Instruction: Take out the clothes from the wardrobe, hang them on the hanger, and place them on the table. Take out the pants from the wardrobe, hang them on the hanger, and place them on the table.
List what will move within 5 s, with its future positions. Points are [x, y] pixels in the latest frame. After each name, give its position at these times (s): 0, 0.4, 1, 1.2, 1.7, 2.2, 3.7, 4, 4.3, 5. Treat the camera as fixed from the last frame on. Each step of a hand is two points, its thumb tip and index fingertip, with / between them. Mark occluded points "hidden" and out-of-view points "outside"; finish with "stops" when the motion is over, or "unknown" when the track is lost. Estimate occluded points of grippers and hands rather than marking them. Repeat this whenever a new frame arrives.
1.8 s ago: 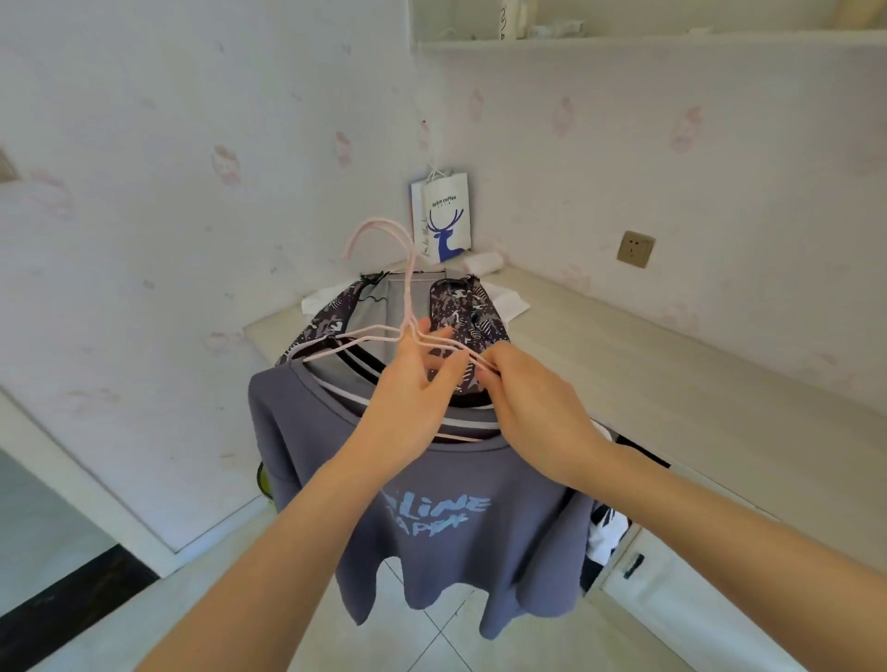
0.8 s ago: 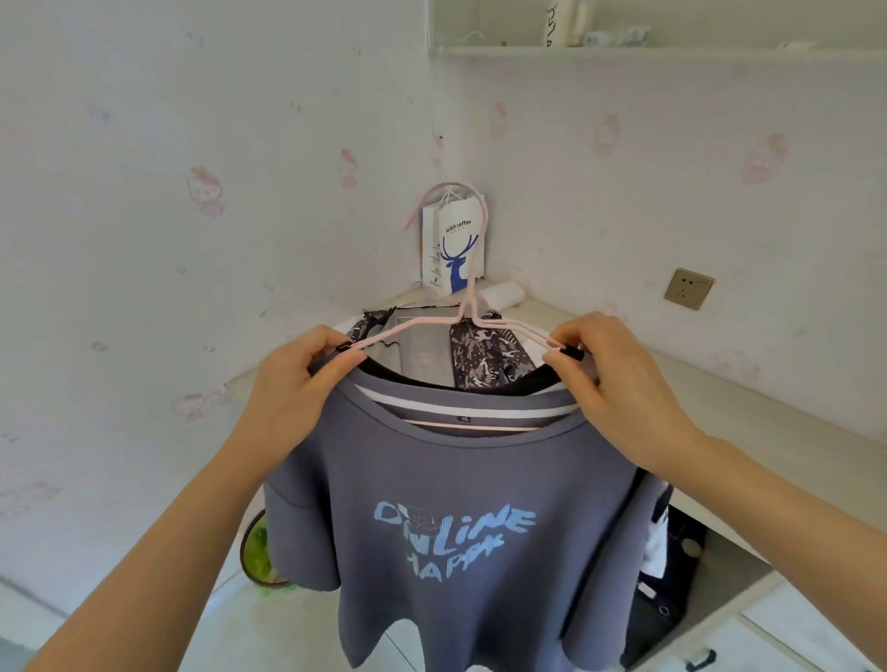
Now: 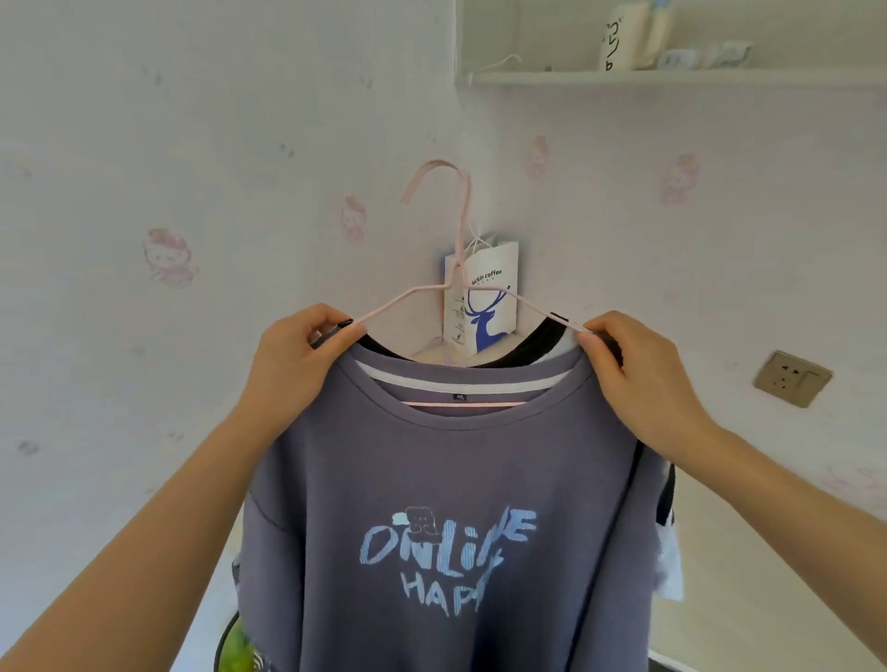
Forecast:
gray printed T-shirt bunch on pink hangers: [455, 540] [469, 496] [456, 499] [455, 492] [454, 489] [454, 495] [448, 502] stops
left hand: [358, 324]/[357, 332] [380, 333]/[368, 361] [373, 372]/[369, 383] [376, 366]/[371, 376] [383, 367]/[376, 375] [386, 374]/[378, 381] [453, 520]/[448, 492] [455, 561]/[450, 529] [416, 571]/[419, 538] outside
right hand: [586, 332]/[578, 343] [556, 324]/[556, 338] [515, 354]/[517, 362] [505, 348]/[509, 358] [497, 354]/[501, 363] [496, 368]/[500, 375] [510, 507]/[517, 482] [500, 533]/[508, 505] [478, 577]/[496, 546] outside

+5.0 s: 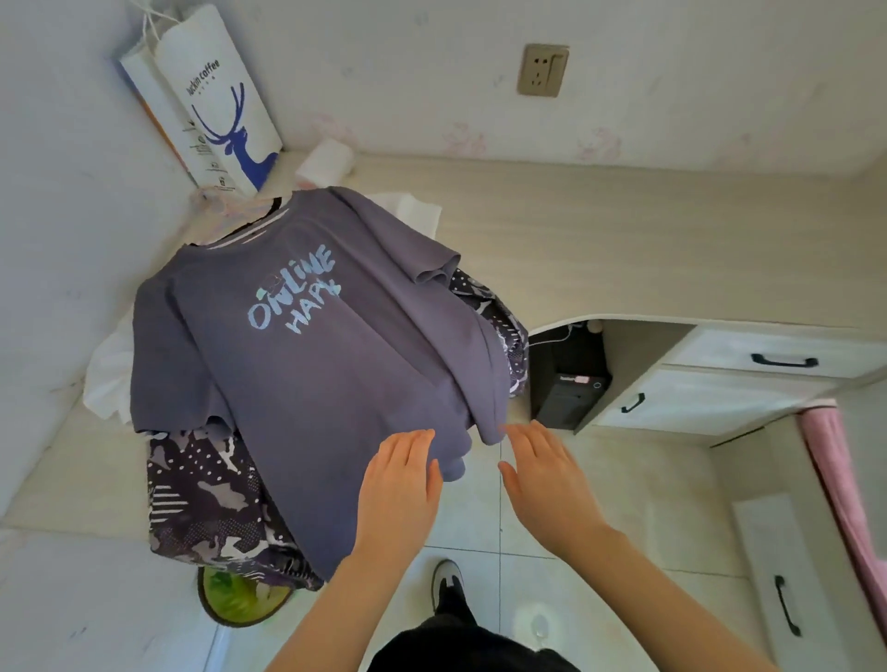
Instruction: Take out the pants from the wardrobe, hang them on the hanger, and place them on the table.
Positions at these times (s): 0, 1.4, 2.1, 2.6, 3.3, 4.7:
left hand: [435, 469]/[430, 439] outside outside outside outside outside
right hand: [501, 467]/[508, 432] outside outside outside outside outside

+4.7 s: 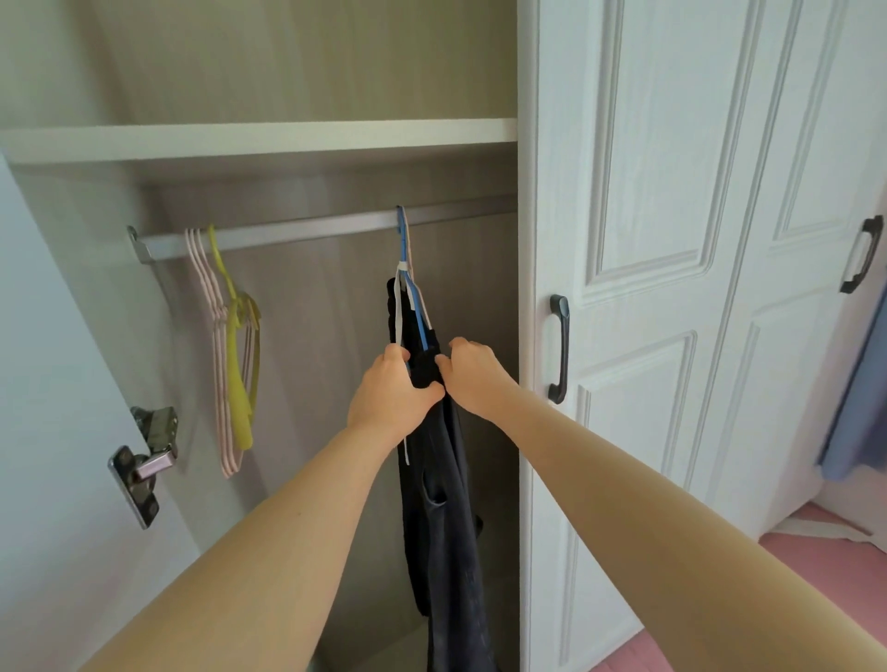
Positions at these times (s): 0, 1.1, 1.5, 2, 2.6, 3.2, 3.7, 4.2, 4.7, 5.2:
black drawstring pants on blue hanger: [443, 513] [417, 493] [401, 490] [410, 567] outside hidden hidden hidden hidden hidden
black top on pink hanger: [441, 395] [458, 463] [457, 469] [477, 562] outside hidden hidden hidden hidden hidden
left hand: [440, 380]/[410, 353] [393, 304]/[400, 300] [374, 279]/[387, 279] [369, 324]/[386, 329] [342, 462]/[408, 432] unknown
right hand: [440, 355]/[449, 360] [446, 318]/[437, 312] [456, 303]/[448, 293] [470, 370]/[456, 360] [691, 660]/[624, 626] unknown

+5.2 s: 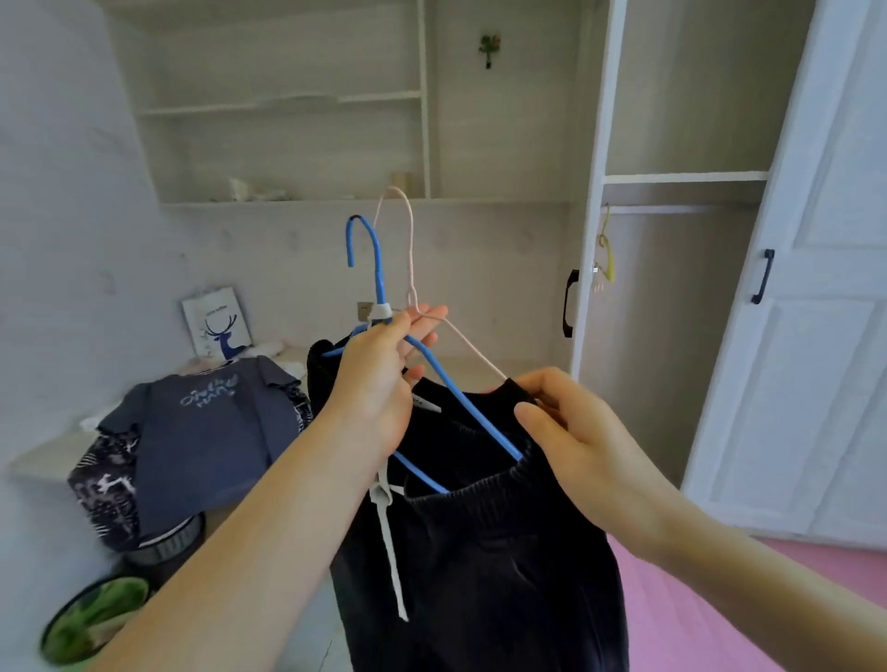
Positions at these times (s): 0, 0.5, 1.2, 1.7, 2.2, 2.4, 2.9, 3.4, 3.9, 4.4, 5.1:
black drawstring pants on blue hanger: [478, 582] [296, 549] [217, 537] [255, 469] [257, 440] [239, 410] [205, 357] [211, 371] [214, 400] [221, 410] [224, 421]
black top on pink hanger: [464, 436] [263, 435] [181, 435] hidden hidden hidden hidden hidden hidden hidden hidden
left hand: [411, 310]/[434, 307] [233, 334]/[261, 327] [180, 368]/[193, 378] [143, 357]/[149, 353] [161, 359]/[157, 360] [156, 324]/[150, 328] [135, 274]/[131, 278] [153, 295]/[148, 301] [158, 323]/[156, 328] [165, 335]/[164, 339] [173, 350]/[170, 353]
right hand: [518, 399]/[494, 401] [318, 404]/[296, 418] [196, 393]/[194, 406] [229, 354]/[230, 363] [236, 327]/[235, 334] [228, 299]/[225, 304] [203, 253]/[202, 256] [212, 279]/[211, 282] [235, 315]/[233, 316] [237, 327]/[237, 325] [238, 335]/[236, 337]

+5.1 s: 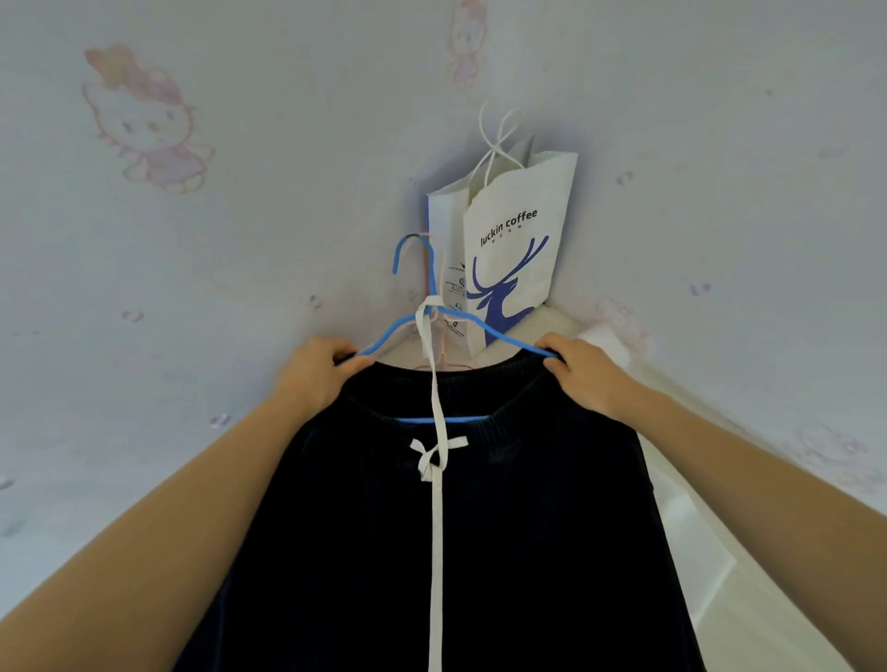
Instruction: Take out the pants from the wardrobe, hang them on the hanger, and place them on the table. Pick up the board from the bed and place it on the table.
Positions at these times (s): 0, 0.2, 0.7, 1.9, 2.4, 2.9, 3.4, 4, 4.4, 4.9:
black drawstring pants on blue hanger: [443, 547] [448, 542] [458, 540] [422, 641] [422, 641] [422, 641] [422, 641] [422, 641] hidden hidden
left hand: [368, 359]/[359, 370] [372, 375]/[367, 378] [362, 379]/[370, 375] [419, 587]/[414, 538] outside outside unknown
right hand: [547, 358]/[537, 356] [538, 373]/[528, 372] [533, 374]/[527, 373] [527, 592]/[535, 536] outside outside unknown

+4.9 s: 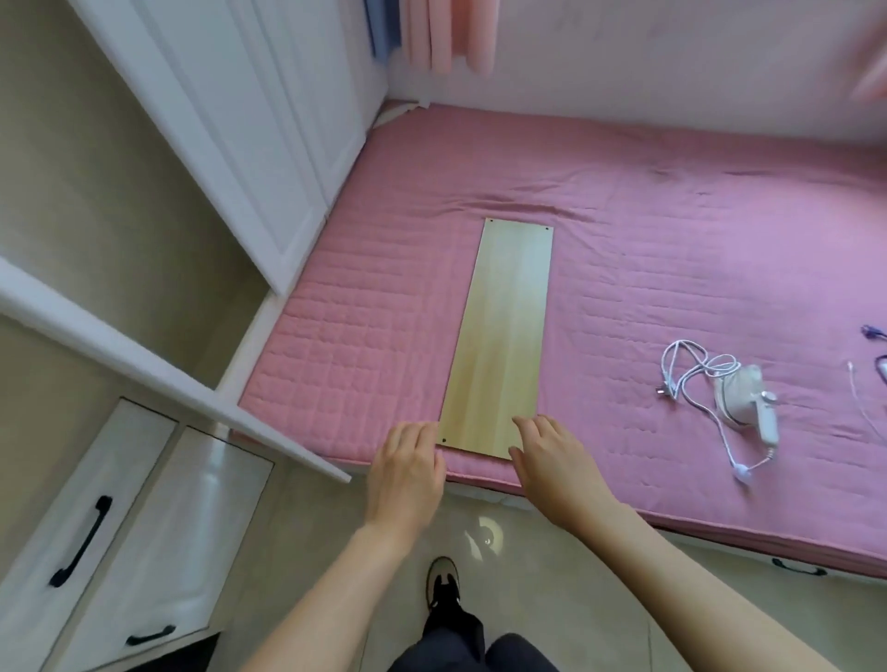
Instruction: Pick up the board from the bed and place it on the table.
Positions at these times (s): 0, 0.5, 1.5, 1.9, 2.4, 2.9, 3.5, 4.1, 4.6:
long wooden board: [500, 333] [500, 333] [498, 343] [498, 340] [487, 397] [488, 404] [477, 455] [482, 446] [505, 456]
left hand: [437, 458]/[435, 432] [470, 376]/[467, 362] [456, 393]/[442, 383] [452, 396]/[441, 389] [433, 428]/[430, 435] [454, 386]/[443, 378] [438, 433]/[427, 434] [451, 432]/[448, 433] [493, 432]/[488, 427]
right hand: [520, 465]/[523, 439] [547, 356]/[549, 347] [536, 374]/[536, 379] [534, 381]/[539, 379] [537, 423]/[536, 432] [532, 380]/[529, 382] [518, 431]/[523, 437] [521, 404]/[512, 398] [511, 399]/[490, 400]

